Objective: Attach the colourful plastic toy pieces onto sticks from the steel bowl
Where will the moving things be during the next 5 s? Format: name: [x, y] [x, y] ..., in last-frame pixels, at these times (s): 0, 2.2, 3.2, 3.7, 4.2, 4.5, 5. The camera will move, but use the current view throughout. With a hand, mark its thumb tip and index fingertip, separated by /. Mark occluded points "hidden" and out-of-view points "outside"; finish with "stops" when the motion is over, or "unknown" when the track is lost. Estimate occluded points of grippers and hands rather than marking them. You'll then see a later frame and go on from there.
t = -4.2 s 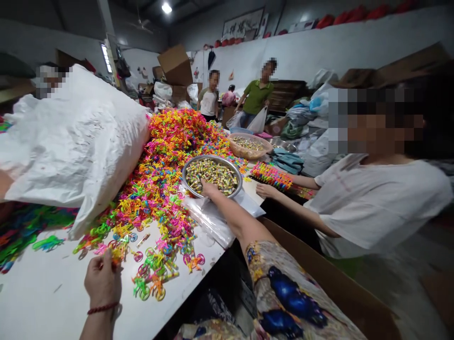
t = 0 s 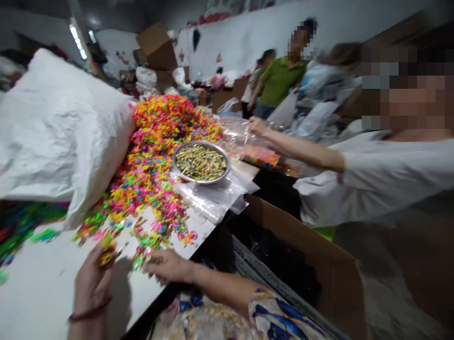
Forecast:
yellow-orange toy bicycle: [107, 250] [140, 259] [145, 257] hidden hidden hidden hidden
bunch of striped sticks: [155, 260] [153, 254] [156, 257] [166, 229] [159, 226] [161, 219] [153, 244]
right hand: [143, 267]/[149, 269] [143, 258]/[150, 265] [146, 262]/[153, 265] [157, 230]/[159, 231] [154, 231]/[150, 226] [154, 222]/[152, 217] [144, 248]/[144, 249]

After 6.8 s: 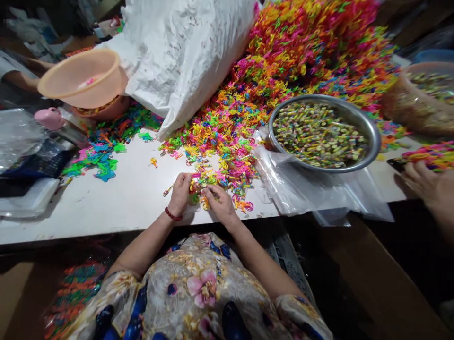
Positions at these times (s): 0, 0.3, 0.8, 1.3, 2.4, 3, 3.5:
yellow toy bicycle: [195, 190] [199, 192] [201, 199] [200, 198] hidden hidden hidden
small striped stick: [167, 191] [167, 191] [167, 191] [167, 191] [185, 184] hidden hidden
bunch of striped sticks: [210, 192] [211, 194] [211, 199] [212, 197] hidden [194, 203] [185, 210]
left hand: [191, 174]/[191, 181] [199, 179]/[197, 186] [201, 183]/[197, 191] unknown
right hand: [203, 189]/[201, 190] [203, 191]/[201, 193] [203, 195]/[199, 193] [205, 195]/[203, 191] [208, 190]/[198, 177] [195, 206]/[191, 202] [187, 212]/[184, 211]

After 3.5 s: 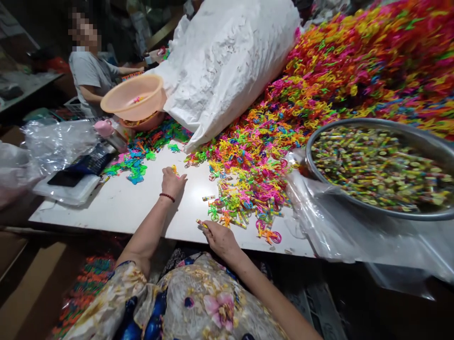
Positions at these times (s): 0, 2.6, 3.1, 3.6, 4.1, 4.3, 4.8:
green plastic toy piece: hidden [203, 165] [202, 197] [190, 193] hidden hidden hidden
orange toy bicycle: hidden hidden [193, 171] [193, 171] [193, 171] [194, 170] [190, 188]
bunch of striped sticks: [203, 226] [215, 220] [225, 220] [215, 231] stops
left hand: [184, 175]/[174, 170] [201, 170]/[198, 170] [204, 194]/[205, 194] [198, 191]/[194, 190] unknown
right hand: [205, 228]/[202, 226] [208, 226]/[203, 217] [219, 218]/[219, 216] [208, 229]/[210, 234] [209, 228]/[210, 232] stops

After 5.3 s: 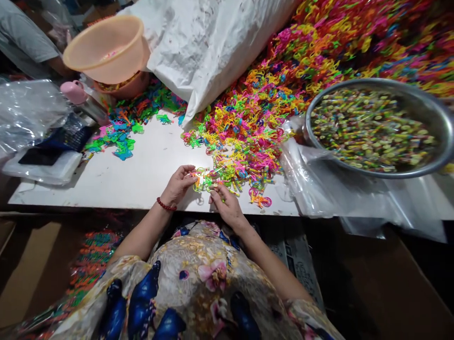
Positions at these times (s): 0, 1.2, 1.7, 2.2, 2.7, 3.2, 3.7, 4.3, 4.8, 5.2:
orange toy bicycle: [198, 180] [206, 194] [209, 192] hidden hidden hidden hidden hidden hidden hidden
green and orange toy bicycle: hidden hidden hidden [191, 137] [193, 147] [191, 161] [193, 168] [211, 182] [212, 185] [211, 186]
bunch of striped sticks: [219, 193] [220, 199] [217, 201] [222, 193] [228, 185] [224, 188] [224, 187] [224, 185] [228, 189] [226, 190]
left hand: [200, 178]/[195, 170] [210, 180]/[205, 187] [212, 181]/[206, 188] [199, 141]/[193, 145] [188, 147]/[185, 144] [192, 157]/[187, 155] [193, 159]/[190, 160] [213, 171]/[209, 172] stops
right hand: [211, 192]/[209, 191] [211, 197]/[208, 192] [210, 200]/[208, 202] [243, 172]/[245, 156] [229, 182]/[223, 180] [217, 186]/[214, 190] [216, 187]/[216, 189] [219, 180]/[216, 178] [220, 185]/[220, 183] [219, 187]/[217, 184]

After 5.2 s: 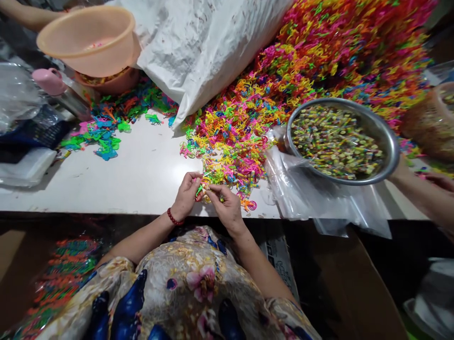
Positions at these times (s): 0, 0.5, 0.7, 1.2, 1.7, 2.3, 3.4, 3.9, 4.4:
pink and yellow toy bicycle: hidden hidden hidden [186, 150] [187, 151] [191, 176] [206, 191] hidden hidden
green toy bicycle with blue wheel: hidden hidden hidden hidden hidden hidden hidden [187, 140] [187, 164]
left hand: [203, 178]/[202, 178] [203, 177]/[201, 179] [204, 177]/[200, 178] [189, 148]/[182, 149] [189, 149]/[185, 147] [195, 166]/[190, 166] [207, 175]/[204, 179] [192, 145]/[189, 144] [189, 162]/[185, 156]
right hand: [208, 191]/[207, 188] [206, 194]/[204, 190] [203, 196]/[198, 192] [245, 176]/[244, 172] [209, 191]/[203, 197] [213, 187]/[215, 185] [209, 195]/[206, 192] [272, 164]/[271, 156] [291, 141]/[312, 134]

